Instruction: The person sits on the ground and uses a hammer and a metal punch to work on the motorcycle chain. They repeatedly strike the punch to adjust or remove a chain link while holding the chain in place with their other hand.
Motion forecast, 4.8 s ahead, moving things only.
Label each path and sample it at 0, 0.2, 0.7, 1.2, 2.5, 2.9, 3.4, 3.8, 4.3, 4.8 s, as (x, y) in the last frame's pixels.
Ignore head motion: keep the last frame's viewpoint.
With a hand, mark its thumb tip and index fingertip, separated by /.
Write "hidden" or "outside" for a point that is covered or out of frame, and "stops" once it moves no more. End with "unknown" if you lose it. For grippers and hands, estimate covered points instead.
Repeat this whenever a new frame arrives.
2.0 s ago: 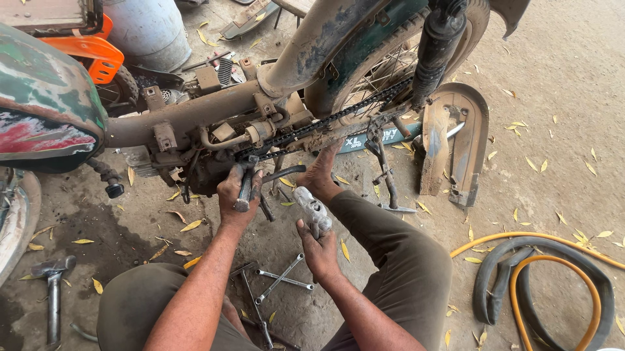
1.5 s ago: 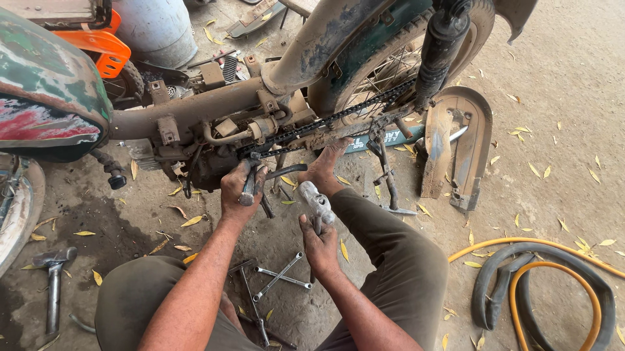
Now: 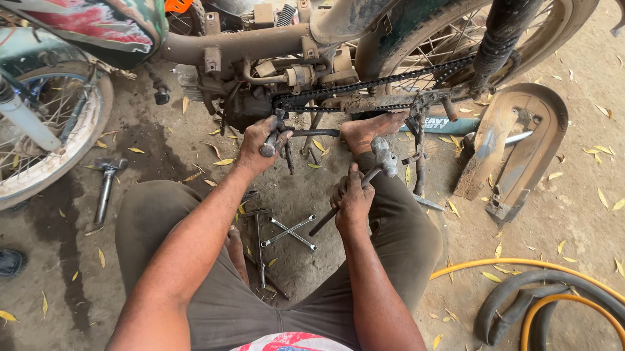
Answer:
ball-peen hammer with metal handle: (369, 176) (369, 177) (352, 184) (317, 183) (313, 235) (350, 191) (350, 195) (328, 195) (361, 185) (364, 185)
metal punch: (272, 137) (284, 144) (278, 132) (292, 139) (297, 141) (299, 151) (298, 145) (299, 147) (315, 156) (342, 164)
left hand: (292, 133)/(283, 128) (300, 137)/(292, 133) (295, 121)/(292, 124) (307, 126)/(303, 120) (310, 130)/(305, 128) (304, 145)/(305, 137) (309, 135)/(301, 129) (306, 144)/(302, 128) (312, 160)/(312, 141) (341, 169)/(339, 156)
right hand: (356, 167)/(349, 180) (355, 167)/(351, 187) (335, 177)/(334, 192) (306, 185)/(309, 202) (301, 207)/(312, 209) (333, 181)/(328, 197) (331, 185)/(328, 201) (313, 184)/(314, 198) (345, 173)/(343, 191) (351, 173)/(348, 191)

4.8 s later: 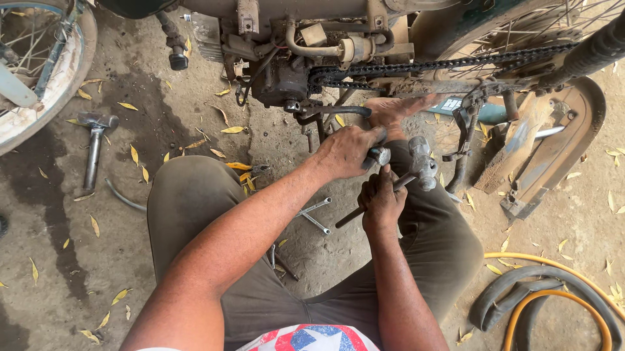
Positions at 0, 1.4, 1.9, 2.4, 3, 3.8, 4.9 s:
ball-peen hammer with metal handle: (401, 181) (399, 167) (393, 175) (384, 184) (411, 163) (410, 173) (409, 174)
metal punch: (377, 153) (398, 115) (366, 109) (325, 101) (328, 88) (350, 133) (365, 115)
left hand: (375, 158)/(375, 143) (402, 120)/(409, 104) (364, 104)/(358, 90) (315, 108)/(325, 85) (345, 82)/(333, 93) (358, 140)/(357, 128) (377, 118)/(372, 104)
right hand: (388, 166)/(381, 185) (392, 158)/(381, 159) unknown

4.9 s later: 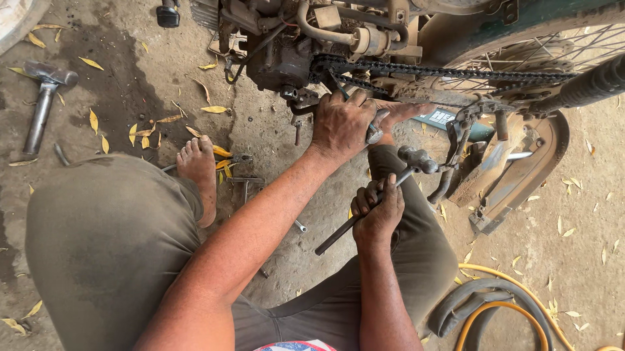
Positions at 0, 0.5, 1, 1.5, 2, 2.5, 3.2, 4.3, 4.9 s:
ball-peen hammer with metal handle: (396, 182) (395, 180) (532, 267) (405, 181) (409, 183) (395, 187) (418, 184) (419, 176) (441, 190)
metal punch: (358, 115) (361, 110) (377, 96) (364, 123) (370, 109) (279, 74) (369, 118) (368, 113) (375, 105)
left hand: (370, 121)/(367, 105) (388, 115)/(369, 103) (395, 95)/(374, 89) (374, 116)/(370, 111) (387, 111)/(375, 91) (319, 58)/(311, 76) (368, 113)/(366, 117) (361, 106)/(361, 100) (379, 100)/(377, 86)
right hand: (396, 177)/(383, 187) (392, 177)/(383, 185) (549, 257)/(512, 259) (398, 190)/(382, 201) (404, 183)/(388, 196) (392, 187)/(376, 199) (414, 184)/(398, 195) (415, 178)/(396, 194) (442, 190)/(415, 203)

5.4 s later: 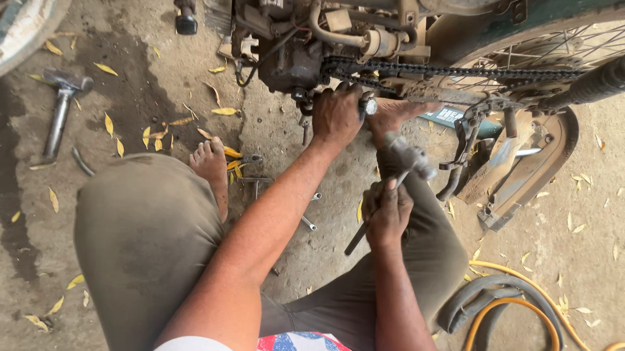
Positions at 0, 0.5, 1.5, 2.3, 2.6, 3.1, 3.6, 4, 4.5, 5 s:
ball-peen hammer with metal handle: (398, 181) (428, 176) (426, 175) (436, 178) (487, 210) (421, 176) (417, 175) (298, 167) stops
metal punch: (362, 103) (386, 111) (376, 111) (386, 108) (387, 106) (380, 110) (395, 100) (352, 56) (149, 34) (182, 51)
left hand: (367, 97)/(364, 91) (384, 104)/(390, 93) (378, 101)/(378, 97) (386, 100)/(389, 90) (384, 98)/(387, 87) (379, 105)/(383, 94) (397, 96)/(387, 90) (369, 58)/(358, 51) (190, 65)/(154, 64) (218, 74)/(184, 81)
right hand: (395, 179)/(383, 192) (430, 177)/(409, 189) (425, 175)/(403, 189) (437, 179)/(413, 190) (478, 213)/(444, 213) (412, 178)/(397, 192) (403, 171)/(392, 184) (358, 124)/(356, 126) (336, 73)/(326, 76) (330, 76)/(332, 80)

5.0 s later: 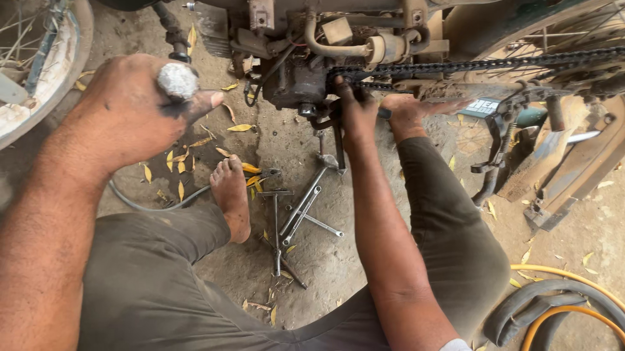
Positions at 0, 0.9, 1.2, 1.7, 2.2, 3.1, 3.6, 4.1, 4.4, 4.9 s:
metal punch: (177, 86) (176, 89) (183, 90) (185, 90) (191, 93) (192, 96) (200, 103) stops
left hand: (215, 104)/(184, 114) (213, 110)/(175, 122) (219, 110)/(180, 116) (220, 112)/(182, 119) (223, 114)/(190, 115) (222, 118)/(188, 117) (226, 124)/(199, 116) (227, 125)/(197, 118) (227, 124)/(197, 119) (230, 126)/(205, 122)
right hand: (340, 82)/(343, 85) (344, 80)/(342, 86) (345, 79)/(343, 87) (338, 82)/(349, 83) (338, 80)/(358, 79) (344, 79)/(339, 88) (351, 78)/(342, 86) (343, 80)/(341, 89) (341, 83)/(338, 92) (343, 80)/(344, 90)

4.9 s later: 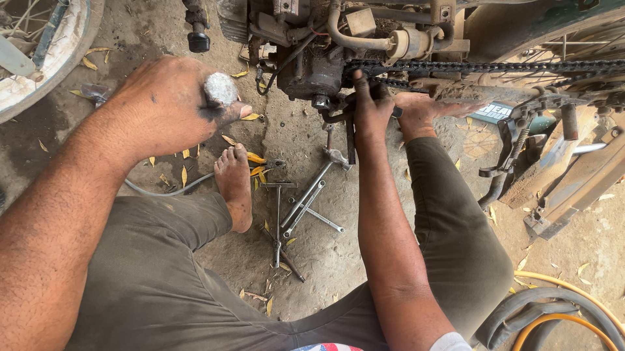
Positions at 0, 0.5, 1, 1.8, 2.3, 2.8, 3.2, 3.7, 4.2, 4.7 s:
metal punch: (220, 92) (221, 95) (217, 93) (227, 94) (229, 95) (220, 97) (219, 97) (205, 76) (211, 77) (212, 80)
left hand: (247, 114)/(220, 108) (248, 115)/(220, 110) (245, 118)/(217, 111) (253, 115)/(228, 108) (252, 116)/(226, 111) (248, 123)/(223, 115) (246, 119)/(222, 113) (238, 104)/(211, 94) (240, 106)/(212, 96) (241, 109)/(213, 101)
right hand: (359, 75)/(358, 86) (353, 78)/(354, 86) (357, 77)/(355, 87) (359, 74)/(353, 82) (357, 73)/(356, 84) (352, 80)/(358, 81) (362, 84)/(364, 85) (382, 78)/(374, 82) (381, 63)/(366, 69) (377, 60)/(364, 68)

